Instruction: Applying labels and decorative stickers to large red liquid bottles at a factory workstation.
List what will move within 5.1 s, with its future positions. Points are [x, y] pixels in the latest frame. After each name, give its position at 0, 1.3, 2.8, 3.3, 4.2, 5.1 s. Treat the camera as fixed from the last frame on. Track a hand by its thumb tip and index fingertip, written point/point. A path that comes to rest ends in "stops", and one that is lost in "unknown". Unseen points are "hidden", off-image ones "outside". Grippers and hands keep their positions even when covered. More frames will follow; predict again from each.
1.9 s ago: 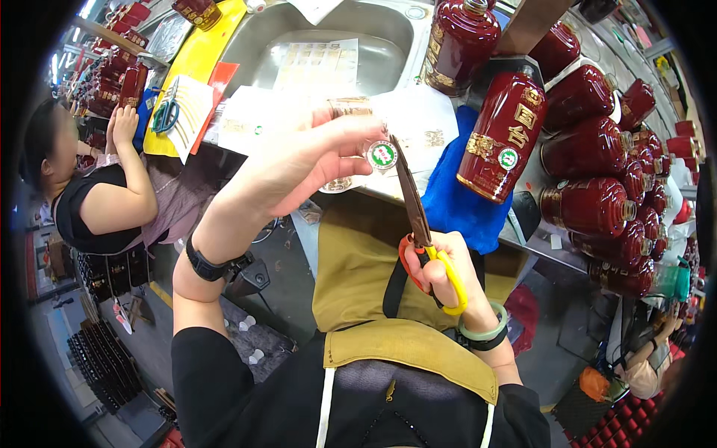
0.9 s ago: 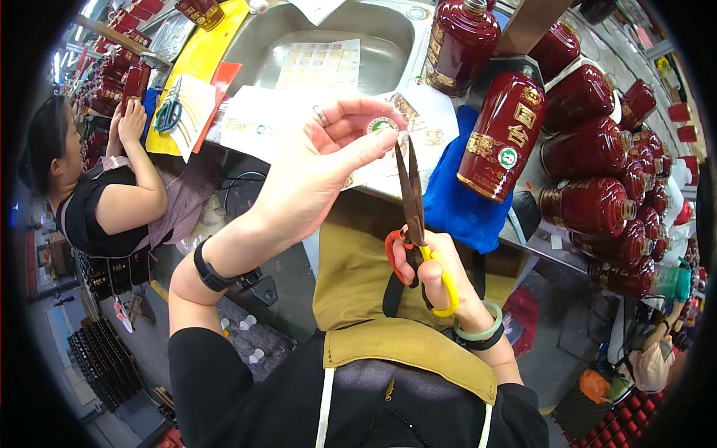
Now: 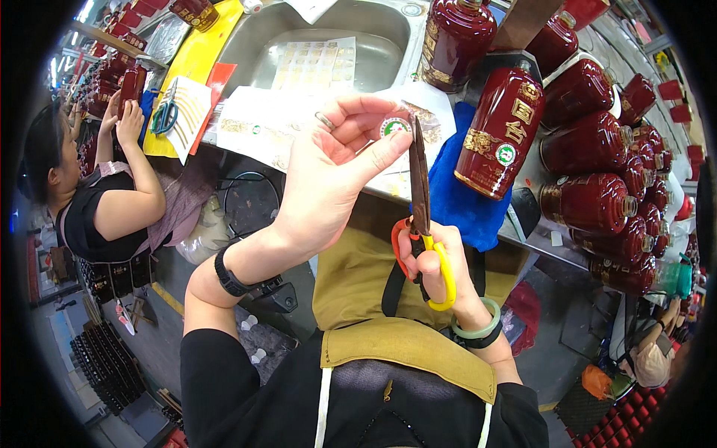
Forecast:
red and yellow handled scissors: [421, 230] [418, 237] [408, 229] [410, 228] [527, 265] [554, 279]
round green and white sticker: [394, 130] [367, 150] [353, 152] [355, 152] hidden [461, 163]
clear label strip with gold pattern: [426, 125] [398, 153] [388, 156] [389, 156] [386, 138] hidden
left hand: [399, 145]/[391, 104] [378, 164]/[388, 114] [361, 167]/[376, 126] [362, 166]/[380, 126] [354, 122]/[381, 86] [454, 164]/[463, 122]
right hand: [425, 263]/[403, 252] [413, 275]/[412, 264] [412, 264]/[399, 260] [415, 265]/[405, 262] [488, 271]/[508, 265] [553, 295]/[567, 289]

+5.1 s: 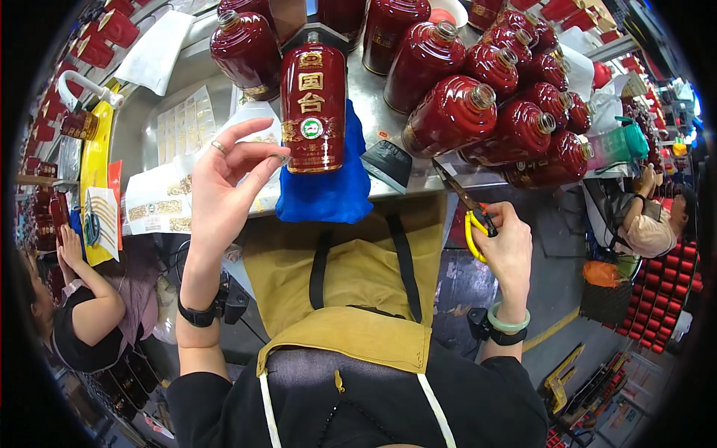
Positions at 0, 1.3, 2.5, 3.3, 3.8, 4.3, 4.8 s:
red and yellow handled scissors: [470, 209] [453, 214] [386, 149] stops
round green and white sticker: [282, 158] [278, 157] [420, 196] [415, 173] [431, 173] [427, 178] [368, 242]
red bottle with gold lettering: [448, 115] [448, 115] [455, 115] [479, 122] stops
left hand: [274, 163]/[269, 123] [273, 156]/[264, 124] [428, 190]/[393, 129] [420, 168]/[385, 116] [436, 167]/[419, 122] [433, 176]/[406, 122] [361, 239]/[363, 183]
right hand: [477, 226]/[491, 213] [457, 232]/[458, 207] [405, 143]/[464, 119] [431, 160]/[463, 168] [461, 155]/[509, 152] [474, 160]/[500, 160] [408, 177]/[417, 167]

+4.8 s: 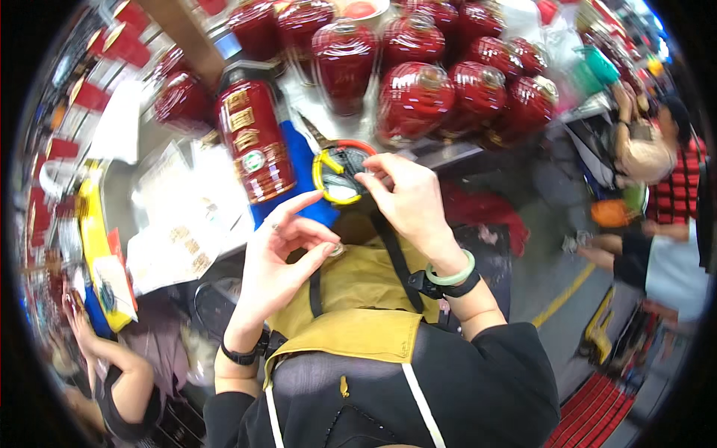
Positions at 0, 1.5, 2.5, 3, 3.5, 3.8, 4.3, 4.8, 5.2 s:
red and yellow handled scissors: [333, 160] [360, 136] stops
round green and white sticker: [335, 249] [290, 234] [268, 158] [273, 159] [274, 160] [274, 161] [273, 161] [273, 162] [281, 158]
black scraper card: [350, 174] [350, 174] [339, 176] [311, 146] [311, 155] [290, 164] [271, 156] [320, 150] [319, 158]
left hand: [328, 248]/[317, 195] [278, 233]/[262, 195] [264, 163]/[234, 129] [258, 159]/[229, 124] [274, 186]/[228, 138] [273, 192]/[229, 142] [252, 177]/[231, 139] [259, 172]/[230, 132] [269, 170]/[232, 133]
right hand: [364, 176]/[370, 163] [390, 153]/[397, 141] [328, 174]/[329, 163] [270, 155]/[290, 140] [273, 162]/[282, 146] [276, 163]/[283, 154] [263, 157]/[273, 150] [289, 149]/[292, 143] [287, 161]/[294, 152]

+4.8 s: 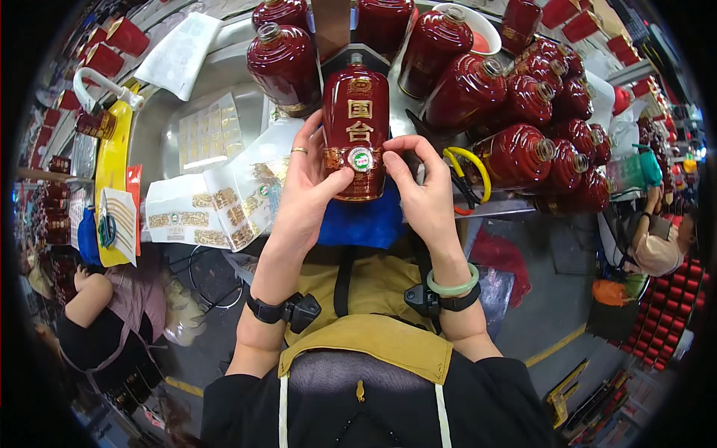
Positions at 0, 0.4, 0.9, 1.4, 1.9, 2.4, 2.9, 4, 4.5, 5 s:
round green and white sticker: [360, 160] [369, 159] [367, 158] [345, 180] [333, 192] [369, 166] [362, 159] stops
black scraper card: [410, 166] [408, 174] [399, 178] [382, 212] [368, 218] [429, 179] [411, 161] stops
left hand: [354, 170]/[326, 112] [366, 171]/[327, 113] [359, 148]/[326, 112] [351, 188]/[337, 153] [324, 193]/[313, 170] [357, 172]/[359, 129] [345, 151]/[302, 104] [346, 129]/[329, 103] [346, 129]/[329, 102] [346, 150]/[323, 118]
right hand: [386, 155]/[388, 149] [382, 167]/[390, 160] [369, 173]/[382, 160] [350, 194]/[356, 184] [336, 220]/[328, 209] [395, 169]/[402, 160] [381, 152]/[387, 144] [372, 146]/[384, 149] [372, 146]/[384, 150] [376, 150]/[383, 149]

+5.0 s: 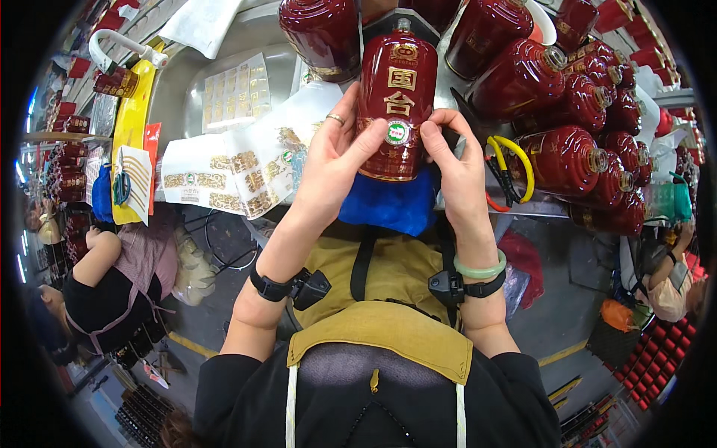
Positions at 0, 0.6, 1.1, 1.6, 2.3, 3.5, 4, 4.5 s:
left hand: [383, 123]/[360, 85] [393, 136]/[362, 85] stops
right hand: [416, 127]/[423, 127] [399, 135]/[425, 128] [403, 135]/[429, 128] [401, 137]/[428, 129] [401, 137]/[426, 128] [398, 137]/[427, 127] [403, 130]/[429, 127] [418, 122]/[426, 128]

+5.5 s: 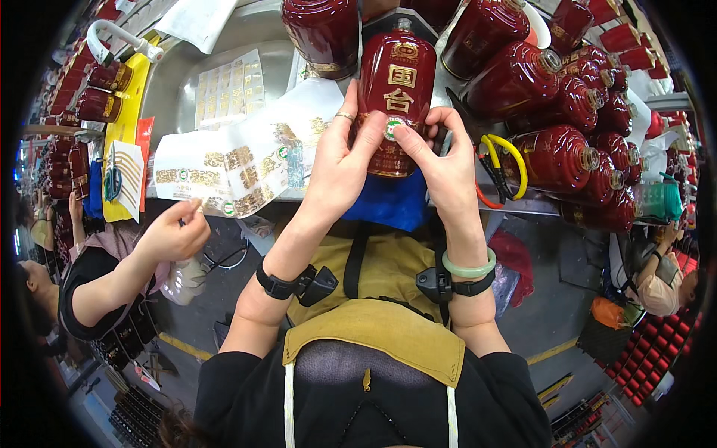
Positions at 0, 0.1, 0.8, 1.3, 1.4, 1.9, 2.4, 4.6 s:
black scraper card: [441, 139] [442, 138] [444, 136] [453, 136] [453, 136] [443, 137] [454, 103] [464, 119]
left hand: [382, 115]/[363, 81] [377, 113]/[361, 83] [396, 132]/[355, 85] [381, 118]/[362, 81] [379, 118]/[360, 82] [384, 122]/[361, 83] [403, 140]/[359, 82] [418, 174]/[410, 119]
right hand: [394, 130]/[422, 126] [397, 128]/[425, 126] [401, 126]/[424, 126] [430, 115]/[419, 123] [427, 115]/[418, 122] [398, 124]/[423, 127] [458, 107]/[468, 80] [467, 100]/[467, 80]

